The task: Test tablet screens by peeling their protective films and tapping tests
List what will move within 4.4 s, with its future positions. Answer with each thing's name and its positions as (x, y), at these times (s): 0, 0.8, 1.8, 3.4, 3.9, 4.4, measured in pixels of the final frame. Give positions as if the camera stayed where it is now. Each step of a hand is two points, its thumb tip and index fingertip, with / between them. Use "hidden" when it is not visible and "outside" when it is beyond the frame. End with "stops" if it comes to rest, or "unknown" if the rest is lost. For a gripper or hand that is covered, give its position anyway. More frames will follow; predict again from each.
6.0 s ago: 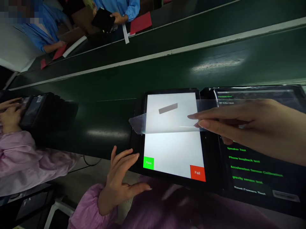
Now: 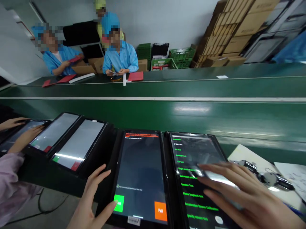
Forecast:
black tablet: (141, 177) (141, 177) (141, 177) (141, 177) (140, 172) (149, 113)
black tablet: (201, 181) (201, 181) (201, 181) (201, 181) (204, 170) (178, 117)
black two-slot tray: (170, 178) (170, 178) (170, 178) (170, 178) (170, 171) (163, 117)
clear protective film: (141, 177) (141, 177) (141, 177) (141, 177) (140, 172) (149, 113)
left hand: (108, 196)/(105, 172) (131, 141)/(133, 137) (132, 147)/(132, 137) (144, 149)/(137, 134) (103, 160)/(109, 142) (138, 96)/(138, 102)

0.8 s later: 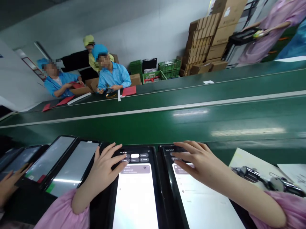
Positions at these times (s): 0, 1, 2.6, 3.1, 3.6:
black tablet: (136, 191) (136, 191) (136, 191) (135, 195) (141, 127)
black tablet: (201, 191) (201, 191) (201, 191) (203, 183) (171, 126)
black two-slot tray: (165, 191) (165, 191) (165, 191) (169, 188) (155, 129)
clear protective film: (136, 191) (136, 191) (136, 191) (135, 195) (141, 127)
left hand: (124, 160)/(127, 155) (125, 166)/(125, 155) (137, 167)/(130, 151) (95, 185)/(103, 163) (129, 112)/(131, 116)
right hand: (178, 156)/(172, 155) (223, 144)/(210, 136) (208, 154)/(207, 135) unknown

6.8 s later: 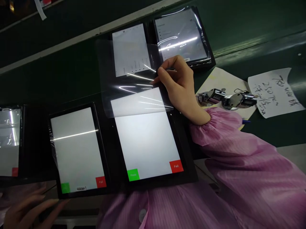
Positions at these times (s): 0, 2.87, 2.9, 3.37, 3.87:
clear protective film: (131, 80) (146, 135) stops
clear protective film: (78, 151) hidden hidden hidden (57, 152)
right hand: (155, 67)/(163, 72) (68, 148)/(62, 124) (70, 154)/(62, 134) (94, 120)/(97, 115) (70, 109)/(87, 118)

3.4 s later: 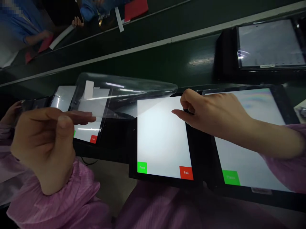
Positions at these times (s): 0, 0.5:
right hand: (176, 111)/(183, 106) (174, 93)/(173, 106)

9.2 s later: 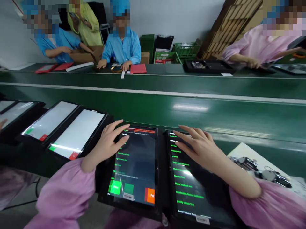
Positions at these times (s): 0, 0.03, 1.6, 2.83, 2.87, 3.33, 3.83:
black tablet: (135, 165) (135, 165) (135, 165) (135, 165) (135, 165) (135, 165) (139, 132)
black tablet: (198, 177) (198, 177) (198, 177) (198, 177) (198, 177) (198, 177) (200, 144)
black two-slot tray: (164, 172) (164, 172) (164, 172) (164, 172) (164, 172) (164, 172) (167, 142)
clear protective film: (198, 177) (198, 177) (198, 177) (198, 177) (198, 177) (198, 177) (200, 144)
clear protective film: (135, 165) (135, 165) (135, 165) (135, 165) (135, 165) (135, 165) (139, 132)
left hand: (126, 138)/(127, 129) (128, 136)/(129, 128) (125, 143)/(128, 136) (149, 148)/(149, 143) (148, 148)/(149, 142) (134, 141)/(127, 129) (118, 110)/(128, 117)

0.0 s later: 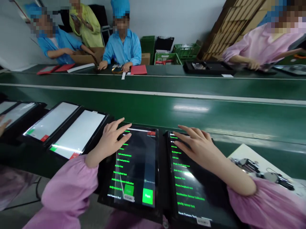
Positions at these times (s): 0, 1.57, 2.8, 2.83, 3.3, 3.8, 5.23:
black tablet: (134, 167) (134, 167) (134, 167) (134, 167) (134, 167) (140, 133) (153, 109)
black tablet: (200, 178) (200, 178) (200, 178) (200, 178) (200, 178) (200, 145) (181, 115)
black two-slot tray: (164, 173) (164, 173) (164, 173) (164, 173) (164, 173) (167, 143) (165, 114)
black tablet: hidden hidden hidden hidden hidden (136, 185) (138, 168)
clear protective film: (200, 178) (200, 178) (200, 178) (200, 178) (200, 178) (200, 145) (181, 115)
clear protective film: (134, 167) (134, 167) (134, 167) (134, 167) (134, 167) (140, 133) (153, 109)
left hand: (128, 137)/(129, 129) (126, 144)/(129, 137) (149, 149)/(150, 144) (148, 149)/(149, 143) (134, 142)/(127, 130) (119, 111)/(128, 118) (124, 206)/(107, 182)

